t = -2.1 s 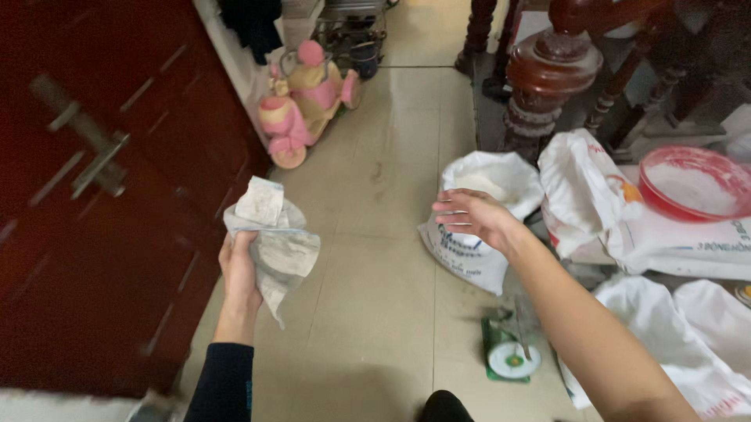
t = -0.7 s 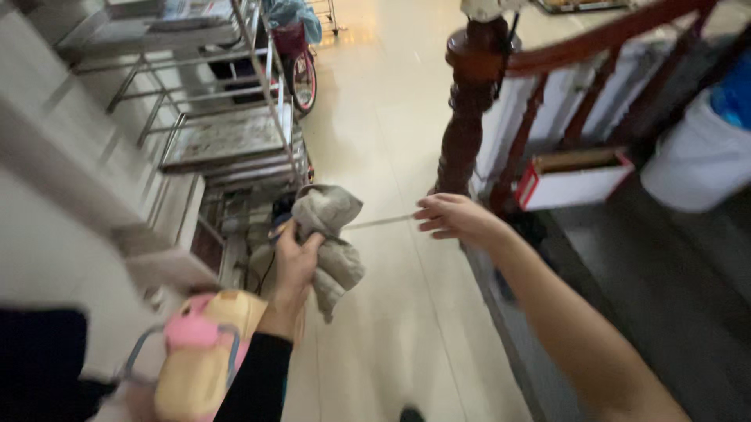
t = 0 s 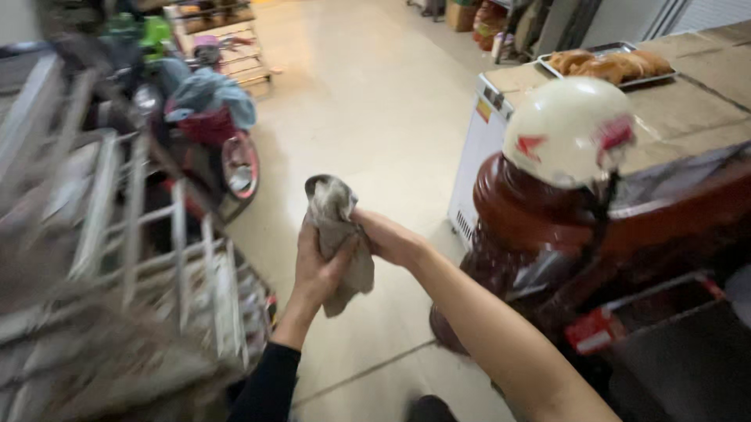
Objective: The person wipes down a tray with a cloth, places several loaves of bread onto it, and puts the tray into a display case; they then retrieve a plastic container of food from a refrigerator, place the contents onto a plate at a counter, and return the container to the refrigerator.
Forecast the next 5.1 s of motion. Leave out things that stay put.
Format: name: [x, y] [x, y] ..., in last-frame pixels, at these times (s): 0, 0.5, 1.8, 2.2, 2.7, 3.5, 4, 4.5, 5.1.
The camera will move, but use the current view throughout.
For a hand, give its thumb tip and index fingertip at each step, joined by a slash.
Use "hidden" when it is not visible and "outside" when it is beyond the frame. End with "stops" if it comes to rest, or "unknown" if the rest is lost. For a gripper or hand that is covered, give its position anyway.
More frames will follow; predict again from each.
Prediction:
grey-beige cloth: [337, 238] [311, 106] outside outside outside outside outside outside outside
left hand: [350, 240]/[332, 210] [300, 92]/[292, 82] outside outside outside outside outside outside outside
right hand: [350, 211]/[336, 223] [395, 79]/[391, 88] outside outside outside outside outside outside outside

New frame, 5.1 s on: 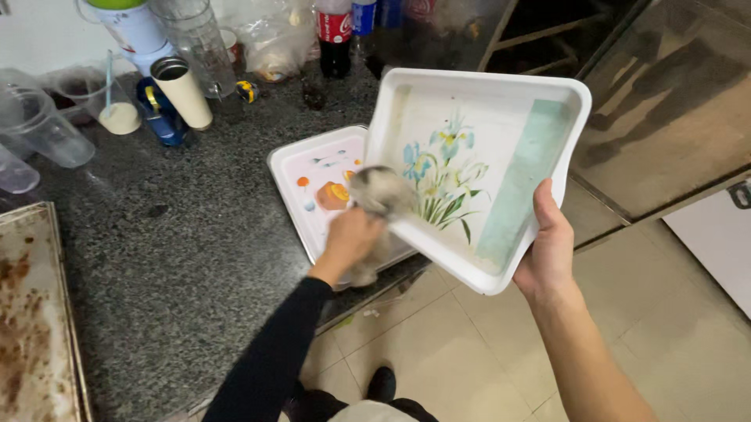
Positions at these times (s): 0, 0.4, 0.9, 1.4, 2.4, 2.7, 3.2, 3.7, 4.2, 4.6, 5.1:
grey-beige cloth: [380, 199] [431, 174] [394, 159] [401, 153] [395, 131] [497, 135] [439, 160] [373, 93] [405, 201] [273, 224] [104, 192]
white tray with blue flower print: [472, 173] [463, 174] [446, 193] [478, 168] [472, 190] [425, 203] [446, 178] [478, 176] [439, 140] [368, 126] [238, 195]
left hand: [381, 221]/[363, 228] [439, 217]/[432, 194] [411, 172]/[413, 163] [406, 184]/[391, 194] [416, 155]/[412, 152] [492, 172]/[492, 148] [461, 188]/[460, 176] [391, 120]/[393, 104] [409, 238]/[405, 212] [250, 239]/[243, 217] [89, 194]/[78, 191]
right hand: [546, 183]/[509, 172] [532, 178]/[495, 168] [540, 195]/[498, 178] [576, 169]/[527, 154] [547, 221]/[527, 201] [512, 212]/[492, 201] [531, 186]/[503, 180] [570, 197]/[541, 178] [492, 168]/[485, 137] [417, 154]/[409, 131] [293, 170]/[297, 170]

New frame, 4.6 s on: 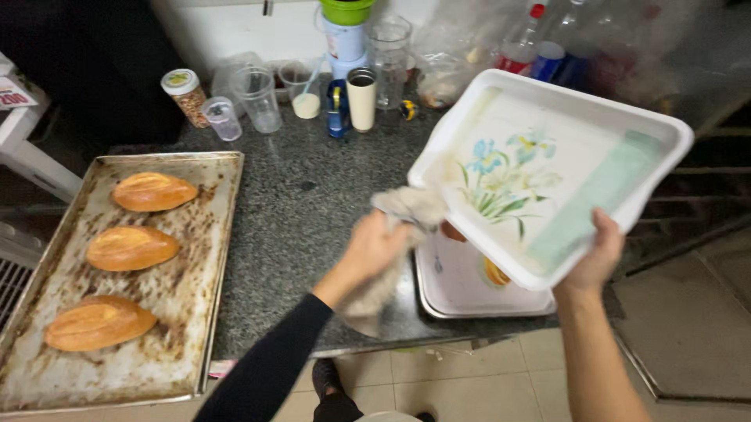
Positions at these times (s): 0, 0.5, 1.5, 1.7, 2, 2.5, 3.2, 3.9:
grey-beige cloth: [401, 223] [277, 145] stops
white tray with blue flower print: [547, 173] [393, 188] [308, 258] [305, 256] [301, 244] stops
oval golden bread loaf: [100, 324] [100, 324] [100, 324] [100, 324] [100, 324] [100, 324] [63, 319] [251, 242]
left hand: [410, 229]/[407, 208] [284, 143]/[274, 138] [232, 245]/[223, 240] [218, 242]/[212, 234] [92, 290]/[91, 280] [11, 353]/[19, 351] outside [209, 215]/[219, 221]
right hand: [599, 217]/[591, 193] [460, 186]/[457, 187] [369, 243]/[381, 234] [360, 235]/[368, 217] [233, 215]/[231, 218] [49, 265]/[79, 265] outside/[15, 275] [256, 203]/[252, 222]

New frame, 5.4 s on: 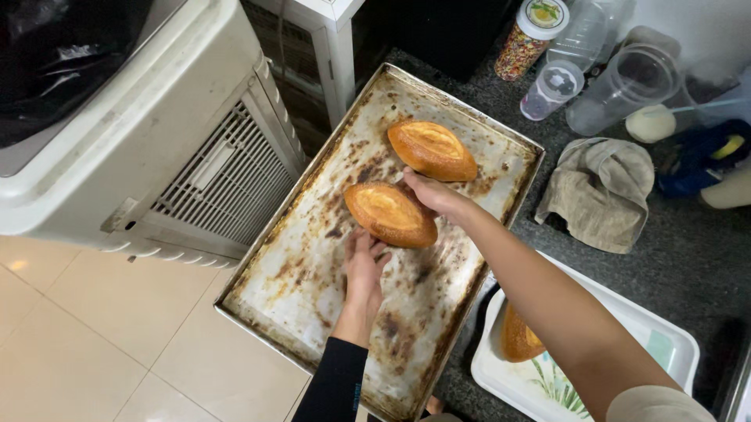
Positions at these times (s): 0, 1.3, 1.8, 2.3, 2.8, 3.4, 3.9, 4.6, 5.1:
white tray with blue flower print: [583, 349] [583, 349] [583, 349] [583, 349] [583, 349] [583, 349] [583, 349] [583, 349] [587, 369]
oval golden bread loaf: [391, 215] [606, 380] [604, 368] stops
oval golden bread loaf: [432, 150] [432, 150] [432, 150] [432, 150] [442, 148] [494, 160] [702, 340] [692, 413] outside
left hand: [364, 232]/[364, 228] [663, 368]/[621, 329] [606, 326]/[594, 302] [438, 195]/[438, 190] [419, 163]/[418, 160] [469, 163]/[469, 162] [718, 323]/[689, 320] outside/[727, 378] [532, 319]/[516, 312]
right hand: [405, 168]/[399, 179] [708, 408]/[652, 390] [698, 386]/[659, 373] [553, 163]/[532, 171] [470, 100]/[459, 117] [565, 116]/[529, 136] outside outside outside/[741, 412]

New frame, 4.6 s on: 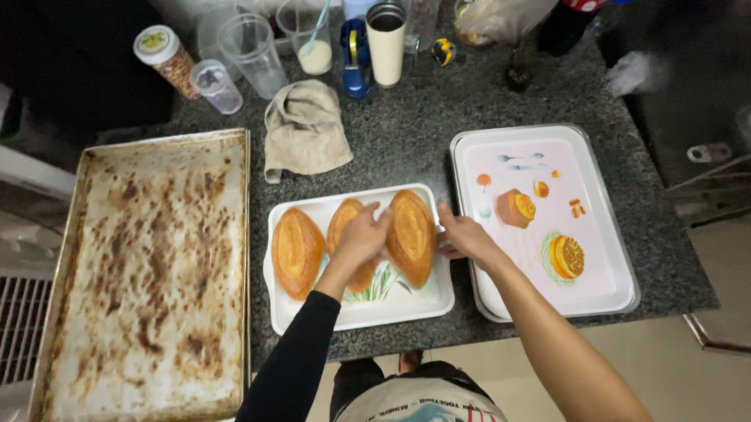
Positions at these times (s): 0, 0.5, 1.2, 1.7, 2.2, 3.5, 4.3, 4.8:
white tray with blue flower print: [358, 258] [364, 259] [276, 305] outside outside hidden hidden hidden
oval golden bread loaf: [297, 252] [297, 252] [176, 330] outside outside hidden hidden hidden
oval golden bread loaf: [350, 240] [350, 240] [254, 292] outside outside hidden hidden hidden
oval golden bread loaf: [411, 237] [417, 238] [318, 275] outside outside hidden hidden hidden
left hand: [389, 209]/[379, 204] [260, 266]/[262, 267] [130, 385]/[140, 367] outside outside unknown
right hand: [443, 206]/[441, 226] [442, 208]/[441, 210] [365, 207]/[358, 210] outside outside unknown

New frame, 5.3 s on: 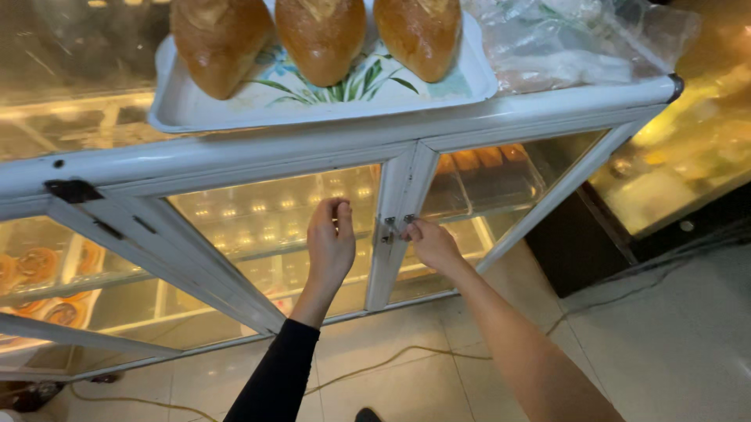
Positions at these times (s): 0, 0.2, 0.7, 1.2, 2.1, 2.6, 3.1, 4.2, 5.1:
white tray with blue flower print: [323, 68] [323, 68] [323, 68] [323, 68] [323, 68] [276, 74] [269, 132] [320, 124] hidden
oval golden bread loaf: [221, 38] [221, 38] [221, 38] [221, 38] [221, 38] [185, 77] [150, 112] [271, 118] hidden
oval golden bread loaf: [320, 30] [320, 30] [320, 30] [320, 30] [320, 30] [263, 55] [261, 99] [319, 109] hidden
oval golden bread loaf: [418, 26] [418, 26] [418, 26] [418, 26] [418, 26] [335, 40] [359, 99] [369, 100] hidden
white-framed glass cabinet door: [493, 211] [492, 197] [466, 199] [478, 206] [445, 421] stops
white-framed glass cabinet door: [287, 246] [287, 246] [234, 237] [227, 223] [129, 313] [140, 347] [130, 294] stops
left hand: [345, 204]/[346, 204] [340, 200]/[336, 196] [348, 218]/[347, 227] [338, 238]/[317, 248] outside outside [211, 247]/[192, 218] [292, 161]/[296, 161] [228, 119]/[241, 121]
right hand: [410, 226]/[407, 235] [405, 228]/[404, 238] [472, 163]/[478, 166] [424, 136]/[422, 132] [305, 174]/[321, 149] [352, 78]/[335, 91] [363, 156]/[349, 152] [398, 158]/[399, 147] [320, 126]/[313, 126]

